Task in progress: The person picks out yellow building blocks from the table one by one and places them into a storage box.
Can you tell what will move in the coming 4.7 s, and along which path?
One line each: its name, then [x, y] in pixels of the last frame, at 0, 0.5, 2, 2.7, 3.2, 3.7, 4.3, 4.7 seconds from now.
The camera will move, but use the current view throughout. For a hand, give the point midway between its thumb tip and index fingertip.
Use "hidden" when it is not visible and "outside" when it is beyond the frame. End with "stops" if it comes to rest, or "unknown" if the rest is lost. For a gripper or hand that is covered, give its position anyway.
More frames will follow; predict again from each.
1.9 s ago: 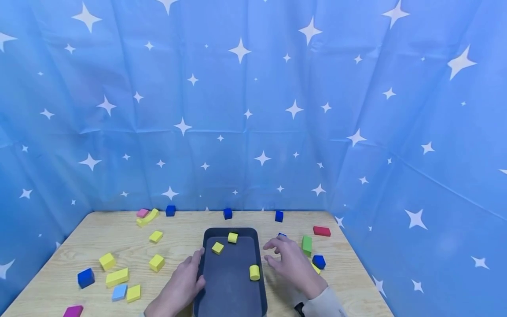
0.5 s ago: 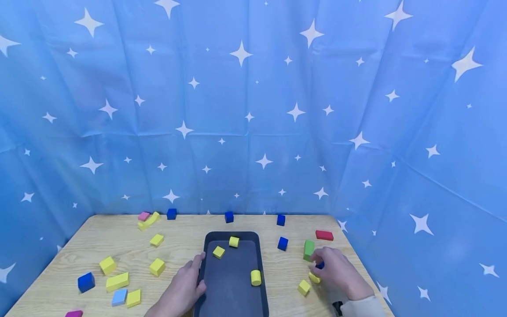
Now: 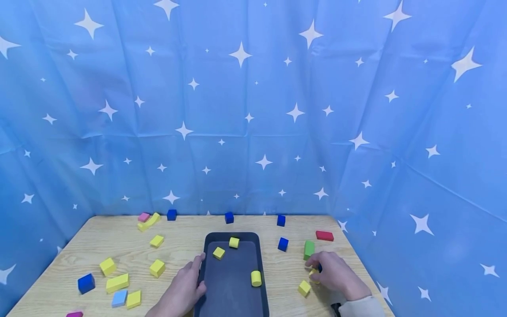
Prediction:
yellow rectangular block: [313, 275] [310, 273] [304, 264] [279, 261] [264, 269] [249, 280] [243, 291] [241, 297]
right hand: [314, 274] [312, 277] [304, 267] [280, 265] [264, 274] [248, 286] [242, 295] [244, 292]

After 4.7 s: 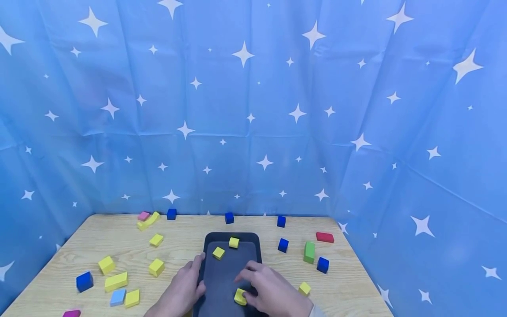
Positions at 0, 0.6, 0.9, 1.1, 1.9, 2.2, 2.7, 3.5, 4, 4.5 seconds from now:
right hand: [244, 292] [250, 286] [257, 282] [261, 280] [273, 274] [277, 276] [288, 282] [298, 292] stops

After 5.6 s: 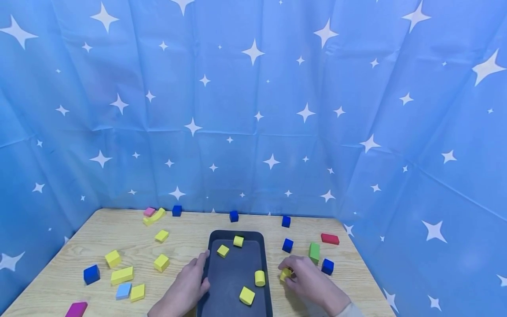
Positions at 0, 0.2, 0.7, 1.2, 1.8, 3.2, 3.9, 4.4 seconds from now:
small yellow cube: [286, 275] [283, 270] [276, 261] [264, 254] [244, 247] [234, 260] stops
right hand: [287, 276] [285, 273] [278, 264] [267, 256] [246, 251] [237, 261] [240, 259] [248, 257]

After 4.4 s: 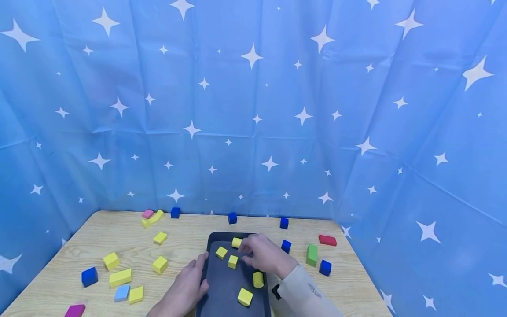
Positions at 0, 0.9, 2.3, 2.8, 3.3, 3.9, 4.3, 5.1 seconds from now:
left hand: [214, 270] [214, 270] [215, 270] [213, 263] [197, 257] [182, 255] [175, 257] [175, 260]
right hand: [246, 258] [267, 252] [267, 262] stops

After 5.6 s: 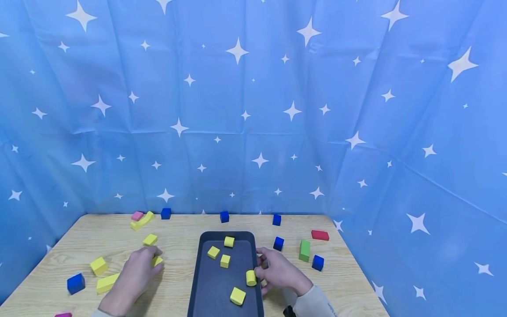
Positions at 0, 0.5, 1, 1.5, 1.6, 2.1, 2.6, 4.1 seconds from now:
yellow rectangular block: [158, 261] [162, 259] [166, 259] [174, 260] [175, 260] [186, 265] [195, 271] [212, 296]
left hand: [167, 261] [173, 259] [178, 259] [187, 260] [188, 260] [200, 264] [211, 272] [225, 292]

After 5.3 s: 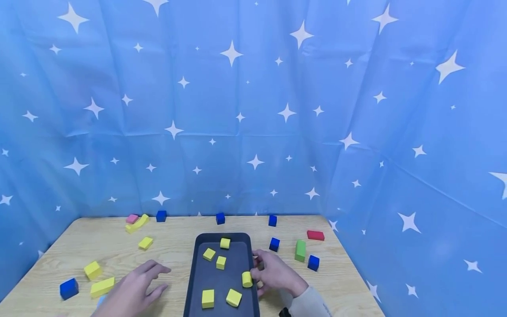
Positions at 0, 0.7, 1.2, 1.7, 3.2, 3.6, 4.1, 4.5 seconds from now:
flat yellow block: [120, 303] [120, 303] [120, 301] [123, 299] [161, 275] [174, 268] [188, 263] [200, 264]
left hand: [177, 281] [139, 301] [132, 307] [134, 305] [172, 277] [184, 271] [198, 267] [209, 269]

